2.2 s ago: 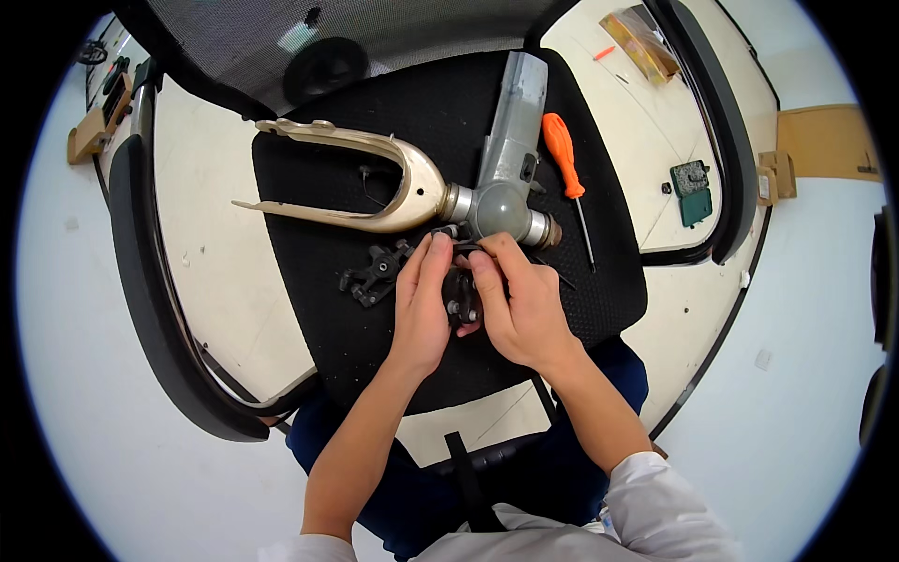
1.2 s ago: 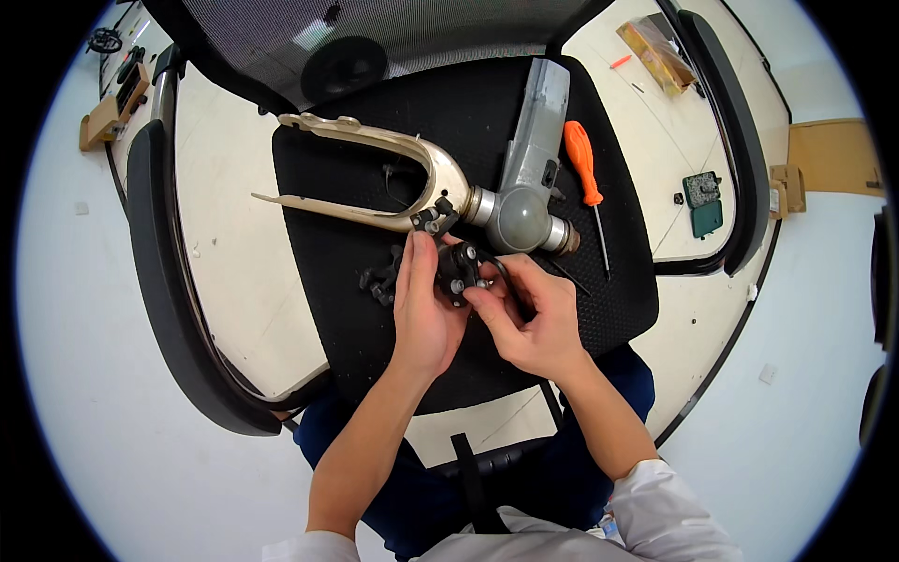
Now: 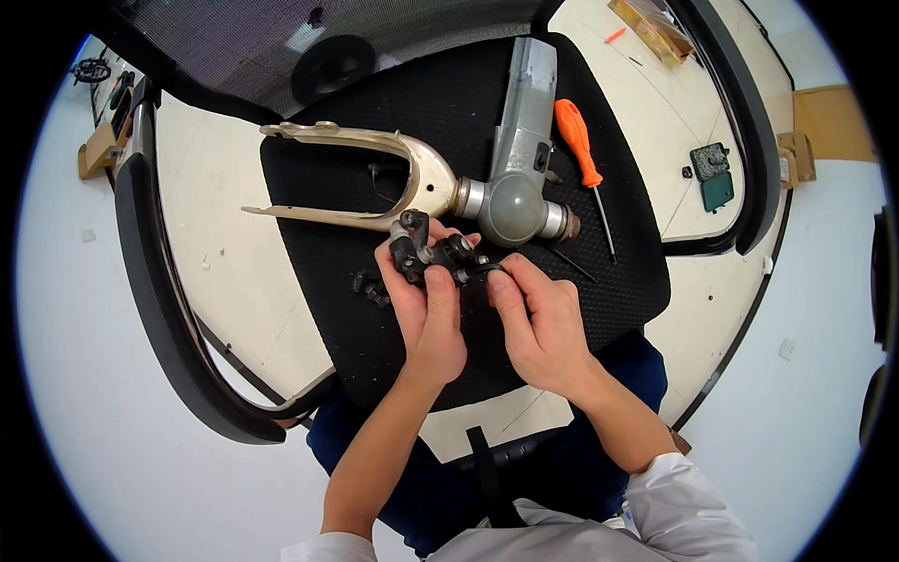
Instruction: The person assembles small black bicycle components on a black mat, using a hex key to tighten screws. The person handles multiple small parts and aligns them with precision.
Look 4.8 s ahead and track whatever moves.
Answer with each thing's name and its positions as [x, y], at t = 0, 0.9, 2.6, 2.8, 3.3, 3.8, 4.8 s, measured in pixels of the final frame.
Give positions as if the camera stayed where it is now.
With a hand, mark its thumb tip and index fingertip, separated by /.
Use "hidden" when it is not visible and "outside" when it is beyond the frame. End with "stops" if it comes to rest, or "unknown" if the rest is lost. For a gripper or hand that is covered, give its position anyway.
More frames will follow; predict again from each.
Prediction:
black bicycle brake caliper: [433, 253] [444, 284] [483, 286] [477, 287] [432, 259] [406, 243] [413, 243]
large black hex key: [492, 268] [484, 276] [533, 313] [524, 319] [508, 283] [499, 256] [508, 232]
left hand: [431, 266]/[427, 235] [480, 308]/[423, 269] [456, 250]/[494, 291] [443, 245]/[483, 285] [399, 230]/[430, 242] [382, 229]/[405, 228] [416, 256]/[401, 222]
right hand: [494, 280]/[496, 287] [484, 288]/[485, 305] [558, 317]/[538, 316] [552, 328]/[528, 318] [591, 269]/[516, 269] [574, 226]/[514, 237] [533, 205]/[515, 208]

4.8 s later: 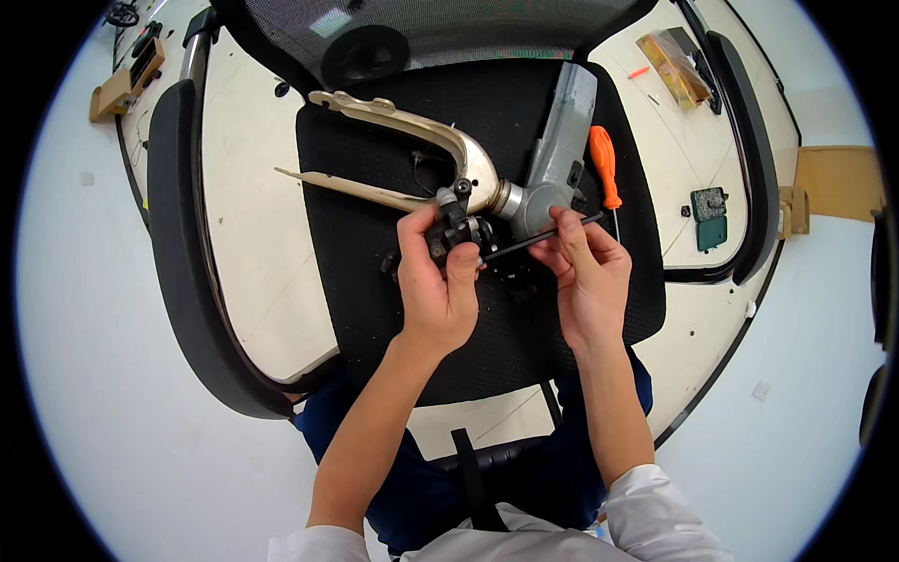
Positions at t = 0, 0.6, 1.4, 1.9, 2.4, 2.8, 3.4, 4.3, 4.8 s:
black bicycle brake caliper: [459, 230] [467, 231] [474, 237] [459, 231] [441, 216] [440, 225] [413, 257] [496, 282] [517, 313]
large black hex key: [542, 236] [561, 243] [567, 250] [552, 231] [534, 228] [524, 233] [496, 281] [562, 284] [595, 341]
left hand: [465, 242]/[446, 209] [433, 212]/[465, 215] [471, 215]/[479, 222] [490, 244]/[449, 203] [443, 211]/[448, 204] [423, 197]/[449, 214] [390, 210]/[430, 246] [498, 240]/[491, 297] [530, 271]/[528, 316]
right hand: [570, 215]/[550, 216] [575, 228]/[558, 209] [539, 256]/[538, 239] [617, 198]/[572, 208] [612, 223]/[571, 206] [611, 239]/[570, 218] [563, 323]/[526, 295] [589, 366]/[585, 284] [534, 324]/[593, 335]

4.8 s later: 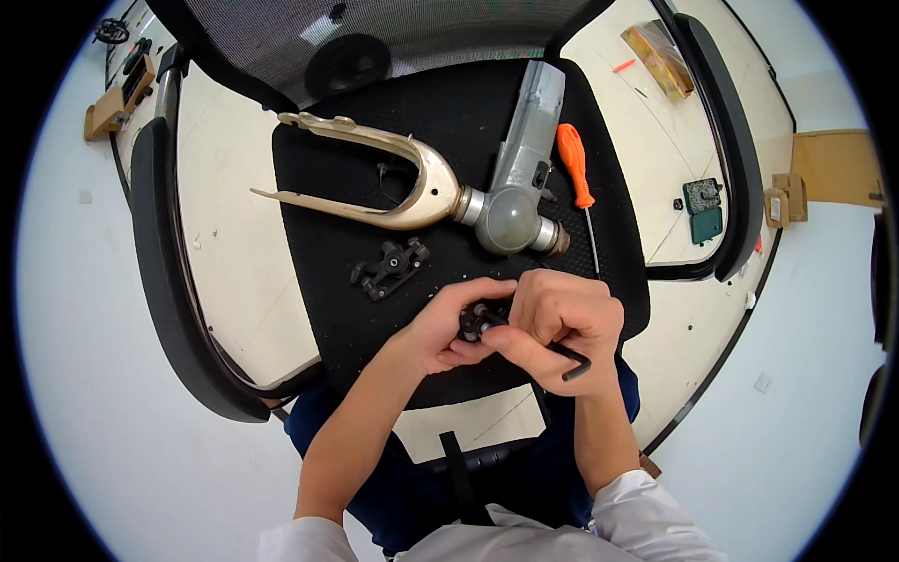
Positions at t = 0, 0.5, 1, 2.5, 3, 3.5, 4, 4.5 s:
black bicycle brake caliper: [485, 319] [464, 288] [449, 275] [426, 254] [417, 253] [488, 305] [477, 288] [499, 301]
large black hex key: [553, 348] [516, 288] [494, 298] [513, 262] [507, 269] [533, 297] [537, 297] [558, 317]
left hand: [497, 277]/[495, 322] [460, 248]/[466, 298] [432, 236]/[459, 263] [427, 234]/[432, 238] [435, 252]/[425, 242] [485, 270]/[492, 320] [472, 258]/[482, 276] [499, 271]/[513, 279]
right hand: [490, 332]/[552, 342] [560, 277]/[519, 265] [554, 293]/[507, 290] [581, 231]/[522, 237] [586, 227]/[524, 230] [644, 267]/[583, 314] [657, 267]/[609, 296] [679, 295]/[645, 317]

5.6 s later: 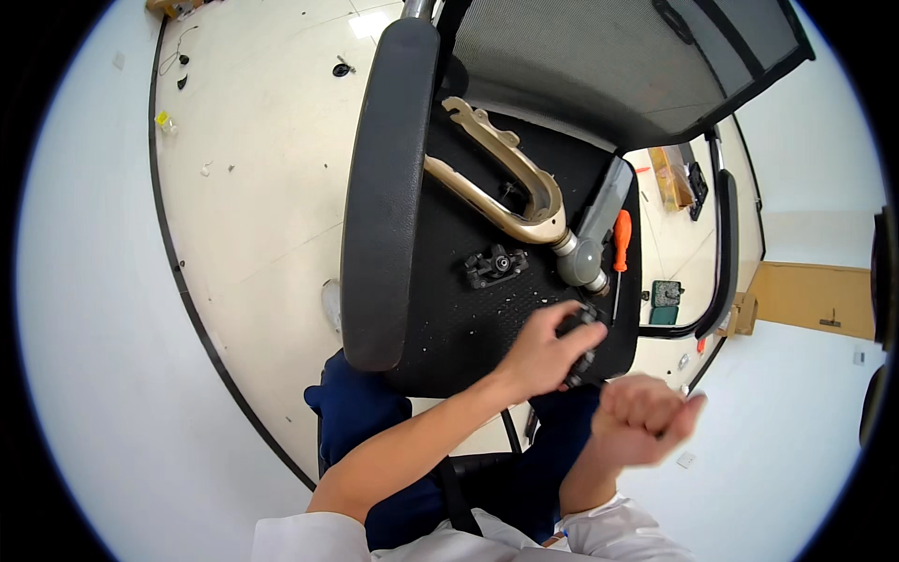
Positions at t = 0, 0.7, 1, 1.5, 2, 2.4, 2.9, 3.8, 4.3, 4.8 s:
black bicycle brake caliper: [582, 341] [578, 335] [565, 330] [520, 270] [531, 273] [522, 282] [512, 277] [518, 294] [520, 307] [532, 296]
large black hex key: [607, 386] [630, 373] [645, 361] [600, 301] [572, 301] [526, 334] [522, 331] [533, 331] [553, 330] [535, 343]
left hand: [602, 322]/[594, 327] [600, 320]/[593, 323] [585, 315]/[575, 321] [531, 252]/[527, 260] [549, 281]/[529, 268] [545, 286]/[517, 285] [536, 281]/[502, 283] [528, 248]/[515, 285] [530, 261]/[527, 295] [554, 290]/[527, 296]
right hand: [703, 390]/[651, 425] [698, 351]/[657, 396] [671, 376]/[651, 407] [580, 297]/[581, 285] [597, 298]/[590, 300] [532, 339]/[540, 350] [527, 333]/[532, 356] [530, 342]/[557, 348] [558, 336]/[582, 338] [550, 353]/[541, 352]

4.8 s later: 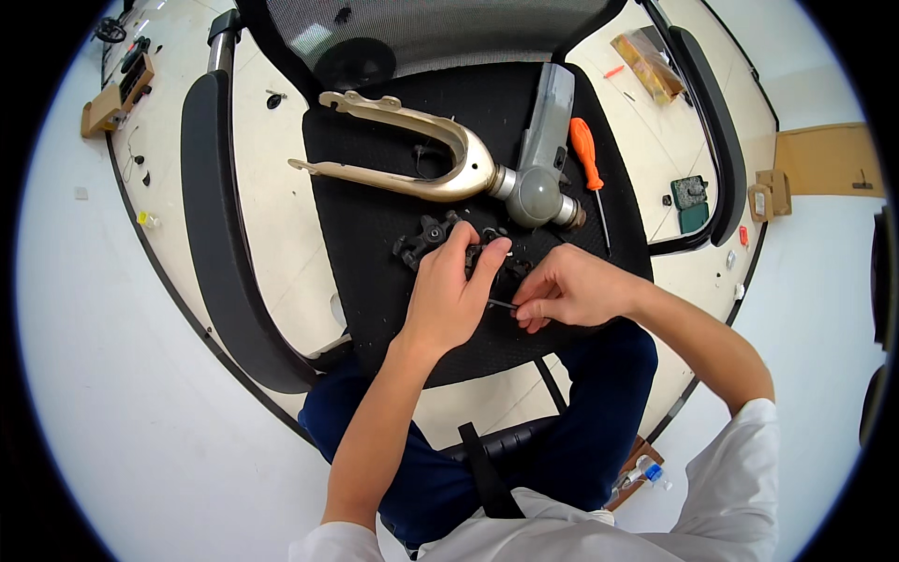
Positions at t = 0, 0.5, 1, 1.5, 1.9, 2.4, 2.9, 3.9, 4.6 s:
black bicycle brake caliper: [482, 259] [464, 246] [479, 264] [484, 243] [517, 295] [530, 280] [517, 226] [529, 278] [505, 266]
large black hex key: [508, 306] [549, 259] [532, 262] [529, 228] [553, 231] [578, 234] [579, 228] [574, 244] [569, 239]
left hand: [502, 245]/[479, 259] [469, 214]/[475, 229] [468, 214]/[496, 257] [443, 212]/[478, 224] [514, 239]/[537, 291] [510, 239]/[527, 240] [504, 263]/[505, 214] [509, 248]/[513, 258] [465, 226]/[513, 281]
right hand: [528, 314]/[521, 313] [595, 230]/[568, 227] [565, 267]/[549, 249] [602, 165]/[582, 215] [646, 254]/[635, 278] [654, 187]/[645, 225] [647, 173]/[645, 215] [637, 167]/[641, 219] [633, 164]/[638, 215]

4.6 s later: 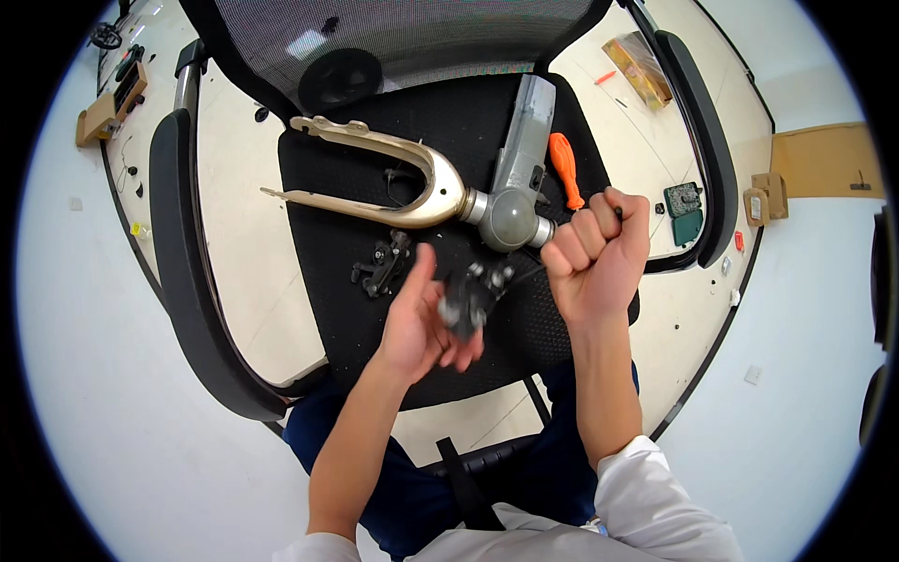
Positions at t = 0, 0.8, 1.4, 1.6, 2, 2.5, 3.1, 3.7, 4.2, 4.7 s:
black bicycle brake caliper: [473, 296] [482, 308] [404, 246] [405, 248] [395, 256] [447, 293] [463, 296] [433, 284] [439, 272] [449, 279]
large black hex key: [541, 268] [500, 319] [500, 250] [493, 258] [474, 274] [510, 342] [531, 346] [526, 309] [519, 273] [521, 265]
left hand: [431, 257]/[483, 311] [476, 262]/[512, 296] [409, 233]/[410, 201] [407, 226]/[417, 207] [385, 211]/[415, 218] [446, 243]/[483, 270] [461, 256]/[492, 276] [428, 257]/[451, 239] [439, 263]/[436, 230] [420, 230]/[474, 247]
right hand: [611, 187]/[617, 242] [595, 338]/[607, 321] [563, 230]/[530, 249] [556, 251]/[533, 261] [537, 288]/[521, 291] [573, 370]/[561, 347] [612, 349]/[595, 335] [585, 293]/[564, 274] [612, 163]/[598, 231] [520, 154]/[544, 274]

